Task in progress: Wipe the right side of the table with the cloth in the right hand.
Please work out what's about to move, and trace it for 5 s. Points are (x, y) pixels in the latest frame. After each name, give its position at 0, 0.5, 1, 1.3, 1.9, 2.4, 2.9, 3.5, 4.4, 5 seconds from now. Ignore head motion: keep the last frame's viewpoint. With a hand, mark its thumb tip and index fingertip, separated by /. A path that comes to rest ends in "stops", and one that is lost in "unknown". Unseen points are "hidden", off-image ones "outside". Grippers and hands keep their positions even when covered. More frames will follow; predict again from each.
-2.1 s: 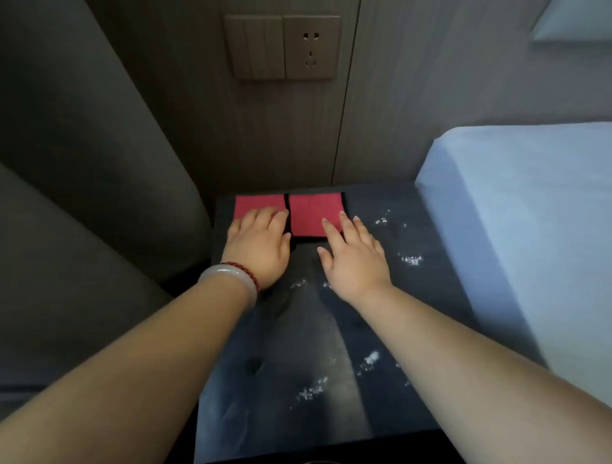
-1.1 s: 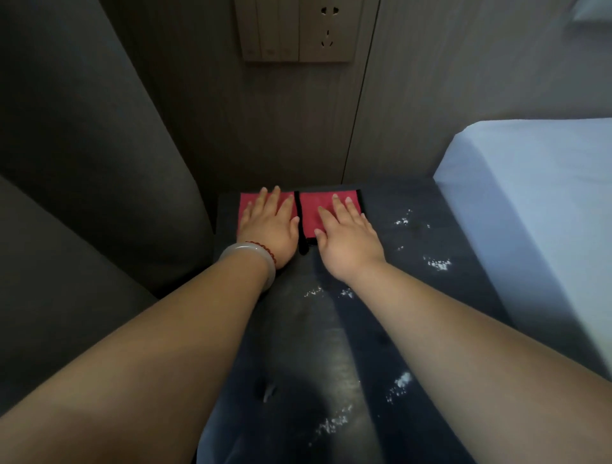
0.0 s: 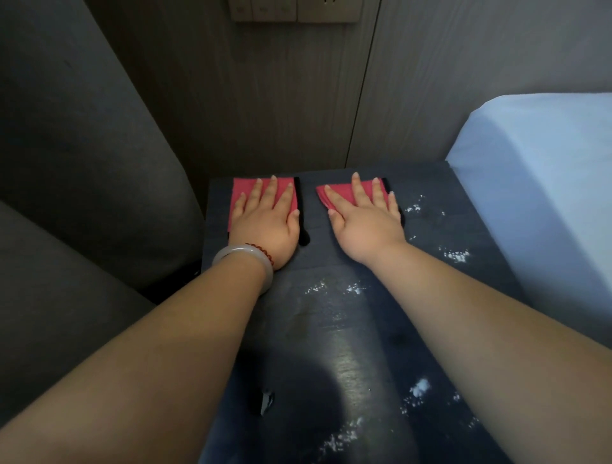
red cloth with black trim: (358, 206) (436, 202) (419, 202) (439, 202) (392, 190) (347, 196) (351, 221) (386, 226) (405, 236) (464, 257)
right hand: (333, 208)/(329, 183) (414, 202)/(417, 176) (384, 197)/(400, 175) (413, 199)/(424, 176) (368, 186)/(374, 164) (324, 197)/(324, 172) (328, 227)/(325, 198) (365, 228)/(365, 198) (379, 238)/(380, 209) (434, 255)/(443, 225)

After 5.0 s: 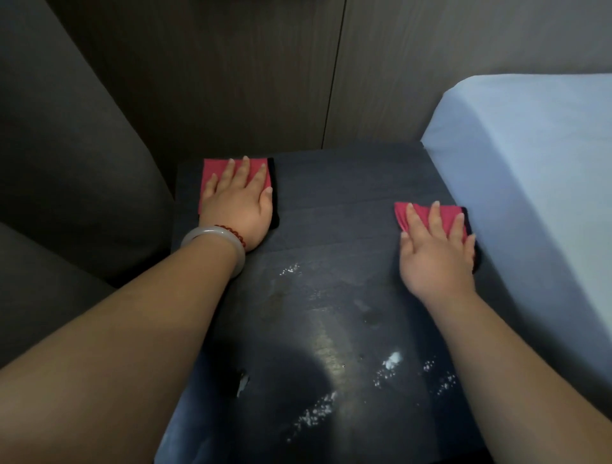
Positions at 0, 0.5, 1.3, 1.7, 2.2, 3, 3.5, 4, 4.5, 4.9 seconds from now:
red cloth with black trim: (436, 235) (427, 220) (363, 221) (348, 242) (395, 246) (367, 275) (465, 284) (454, 260) (434, 268) (442, 289)
left hand: (266, 185)/(260, 163) (266, 185)/(259, 162) (266, 184)/(261, 162) (266, 186)/(260, 163) (260, 215)/(253, 188) (260, 227)/(252, 195) (260, 227)/(252, 194) (260, 228)/(252, 195) (271, 231)/(256, 199) (270, 234)/(257, 203)
right hand: (408, 234)/(416, 205) (401, 213)/(410, 187) (345, 224)/(341, 194) (334, 249)/(325, 216) (372, 249)/(373, 216) (351, 289)/(344, 255) (429, 283)/(450, 252) (421, 255)/(428, 226) (405, 264)/(411, 233) (414, 287)/(413, 253)

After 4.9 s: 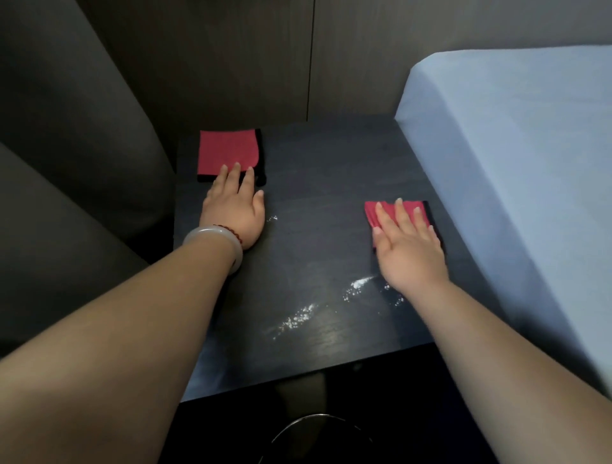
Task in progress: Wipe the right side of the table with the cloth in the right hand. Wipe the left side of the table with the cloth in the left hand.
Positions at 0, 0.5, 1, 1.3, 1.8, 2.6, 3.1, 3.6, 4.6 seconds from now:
red cloth with black trim: (402, 228) (420, 224) (427, 234) (332, 266) (361, 262) (400, 262) (409, 265) (377, 271) (423, 264)
left hand: (258, 189)/(247, 165) (257, 187)/(246, 166) (257, 186)/(247, 166) (256, 186)/(247, 167) (254, 188)/(246, 172) (295, 246)/(272, 210) (294, 248)/(280, 217) (295, 248)/(288, 223) (297, 254)/(292, 235)
right hand: (378, 227)/(379, 201) (401, 225)/(400, 199) (411, 236)/(409, 210) (317, 279)/(305, 251) (344, 272)/(335, 244) (384, 264)/(378, 238) (383, 269)/(381, 241) (356, 282)/(348, 252) (399, 267)/(398, 236)

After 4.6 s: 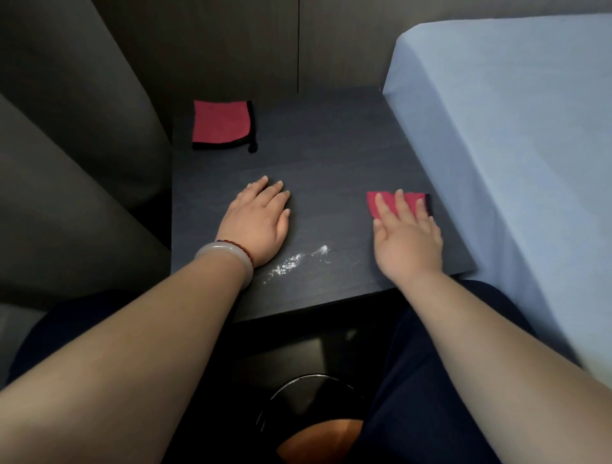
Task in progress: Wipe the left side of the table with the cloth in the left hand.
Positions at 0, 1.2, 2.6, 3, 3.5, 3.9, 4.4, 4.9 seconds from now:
red cloth with black trim: (402, 218) (419, 222) (287, 164) (286, 165) (283, 146) (282, 136) (280, 174) (286, 192)
left hand: (285, 210)/(282, 196) (277, 225)/(279, 207) (242, 140)/(237, 118) (240, 140)/(237, 116) (239, 139)/(237, 115) (238, 139)/(237, 115) (234, 146)/(235, 122) (221, 176)/(222, 153)
right hand: (379, 221)/(379, 195) (396, 222)/(400, 195) (266, 164)/(265, 141) (267, 166)/(267, 142) (264, 145)/(266, 122) (263, 137)/(263, 116) (264, 184)/(259, 158) (268, 201)/(263, 174)

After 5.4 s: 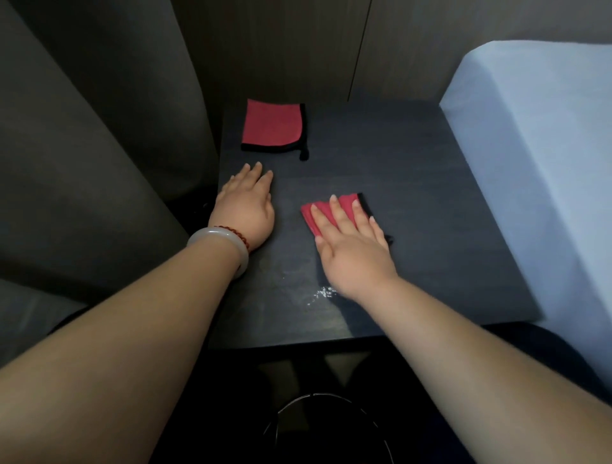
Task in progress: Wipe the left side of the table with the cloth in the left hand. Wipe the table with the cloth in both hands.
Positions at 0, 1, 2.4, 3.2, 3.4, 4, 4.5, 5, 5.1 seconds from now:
red cloth with black trim: (341, 224) (328, 273) (310, 254) (279, 214) stops
red cloth with black trim: (274, 125) (274, 125) (274, 125) (274, 125) (274, 125) (281, 127) (347, 131) (369, 135) (369, 134)
left hand: (264, 191)/(265, 165) (263, 194)/(266, 169) (260, 194)/(267, 171) (306, 195)/(290, 163) (302, 195)/(289, 163) (300, 194)/(289, 163) (301, 193)/(289, 162) (303, 193)/(291, 161) (302, 193)/(282, 158)
right hand: (321, 231)/(317, 199) (307, 287)/(300, 249) (295, 249)/(284, 218) (376, 207)/(376, 182) (342, 180)/(342, 149) (311, 140)/(298, 127) (331, 143)/(335, 106) (335, 146)/(346, 120) (331, 162)/(346, 131)

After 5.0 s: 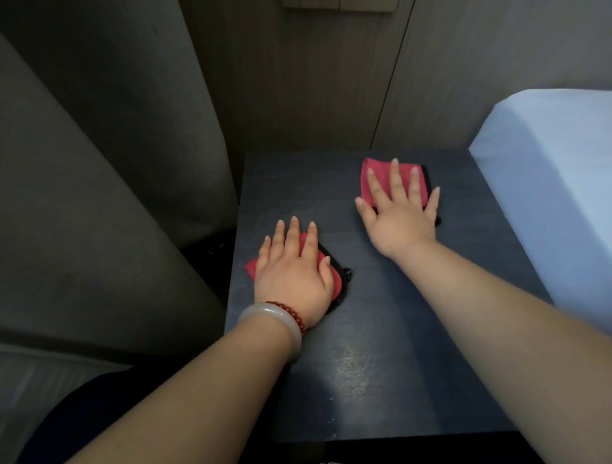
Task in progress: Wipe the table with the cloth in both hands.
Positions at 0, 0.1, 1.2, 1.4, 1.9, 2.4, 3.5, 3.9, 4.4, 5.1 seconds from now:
red cloth with black trim: (298, 274) (299, 274) (298, 178) (313, 199) (321, 181) (301, 179) (276, 176) (269, 197) (268, 200) (305, 255)
left hand: (324, 253)/(311, 217) (323, 253)/(302, 214) (332, 182)/(323, 156) (349, 207)/(343, 177) (355, 186)/(349, 160) (337, 183)/(328, 158) (311, 181)/(301, 159) (304, 203)/(294, 177) (303, 205)/(291, 180) (341, 269)/(337, 230)
right hand: (358, 200)/(370, 172) (354, 217)/(370, 184) (372, 212)/(382, 184) (370, 214)/(381, 185) (369, 213)/(380, 184) (370, 212)/(380, 184) (371, 213)/(381, 184) (373, 213)/(378, 185) (375, 222)/(384, 186) (389, 239)/(393, 210)

